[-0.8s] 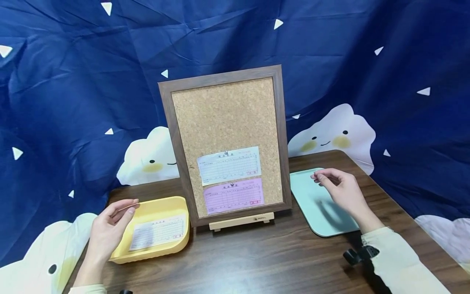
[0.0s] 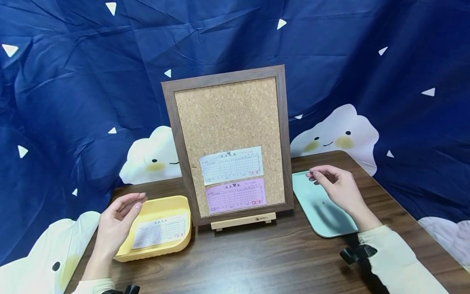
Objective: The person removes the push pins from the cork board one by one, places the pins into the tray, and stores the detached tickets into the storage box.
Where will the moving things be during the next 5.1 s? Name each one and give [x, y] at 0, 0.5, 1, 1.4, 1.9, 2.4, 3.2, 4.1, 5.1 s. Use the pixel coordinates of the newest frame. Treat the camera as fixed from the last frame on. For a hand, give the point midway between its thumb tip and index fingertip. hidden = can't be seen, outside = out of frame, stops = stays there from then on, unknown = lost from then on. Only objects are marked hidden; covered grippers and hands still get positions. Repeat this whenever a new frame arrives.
left hand: [147, 199] [150, 197] [156, 192] [163, 190] [168, 186] [174, 182] [184, 175] [197, 168] [203, 162]
right hand: [317, 172] [313, 171] [306, 167] [299, 165] [297, 162] [293, 162] [278, 158] [269, 150] [249, 153]

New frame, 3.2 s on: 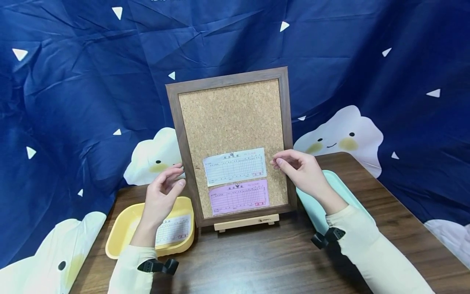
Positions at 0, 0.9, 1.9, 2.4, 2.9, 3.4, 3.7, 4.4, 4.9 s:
left hand: [188, 176] [200, 169] [207, 163] [210, 162] [212, 164] stops
right hand: [282, 159] [272, 152] [252, 155] [246, 155] [243, 156] [240, 155] stops

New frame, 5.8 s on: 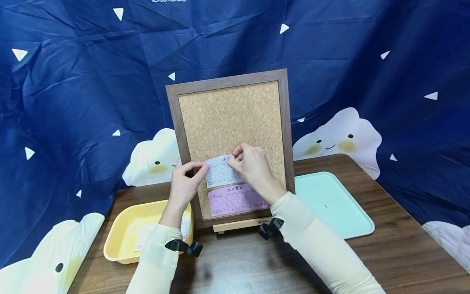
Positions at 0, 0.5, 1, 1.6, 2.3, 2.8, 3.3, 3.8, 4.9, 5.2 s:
pale blue paper ticket: [232, 170] [233, 170] [228, 168] [224, 168] [219, 169] [216, 168] [213, 168] [209, 169] [196, 174] [195, 174]
small metallic push pin: hidden [234, 156] [240, 158] [247, 154] [250, 153] [253, 153] [257, 154] [260, 156] [273, 157] [279, 158]
left hand: [213, 166] [212, 166] [207, 166] [203, 165] [197, 167] [193, 167] [190, 167] [184, 169] [171, 170] [169, 172]
right hand: [239, 158] [241, 158] [245, 159] [253, 156] [257, 155] [259, 154] [264, 155] [267, 157] [279, 159] [286, 158]

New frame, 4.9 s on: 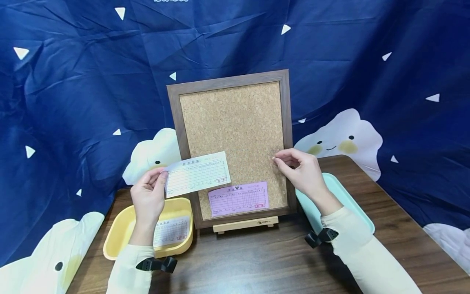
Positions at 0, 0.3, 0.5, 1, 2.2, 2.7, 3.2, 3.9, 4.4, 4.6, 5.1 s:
pale blue paper ticket: [197, 174] [195, 174] [195, 175] [191, 178] [177, 190] [170, 195] [165, 200] [159, 208] [155, 213] [156, 216] [157, 221]
small metallic push pin: [274, 158] [280, 158] [285, 158] [303, 160] [318, 175] [320, 183] [320, 189] [322, 197] [324, 200] [325, 201] [328, 204]
left hand: [171, 170] [169, 172] [168, 172] [163, 175] [150, 185] [144, 192] [140, 196] [133, 204] [130, 208] [130, 210] [133, 213]
right hand: [280, 159] [287, 159] [293, 160] [309, 162] [324, 176] [326, 184] [326, 189] [328, 197] [329, 200] [331, 201] [334, 203]

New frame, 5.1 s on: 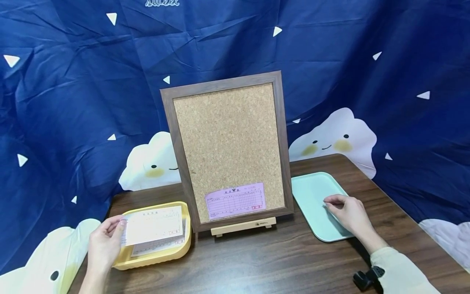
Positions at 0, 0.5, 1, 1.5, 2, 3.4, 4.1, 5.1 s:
pale blue paper ticket: [154, 225] [152, 229] [165, 236] stops
left hand: [129, 218] [133, 218] [131, 214] [136, 210] [139, 208] [151, 207] [164, 207] [180, 202]
right hand: [331, 202] [333, 202] [334, 200] [333, 194] [329, 190] [319, 188] [311, 187] [289, 184]

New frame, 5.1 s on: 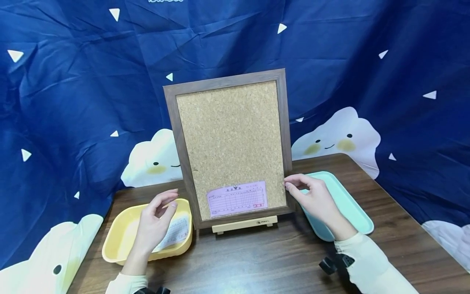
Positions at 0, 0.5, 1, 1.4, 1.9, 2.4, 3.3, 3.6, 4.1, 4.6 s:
left hand: [182, 199] [191, 199] [197, 197] [202, 197] [207, 196] [212, 195] [217, 198] stops
right hand: [291, 183] [287, 183] [279, 184] [271, 185] [259, 187] [252, 189] [246, 189] [244, 189] stops

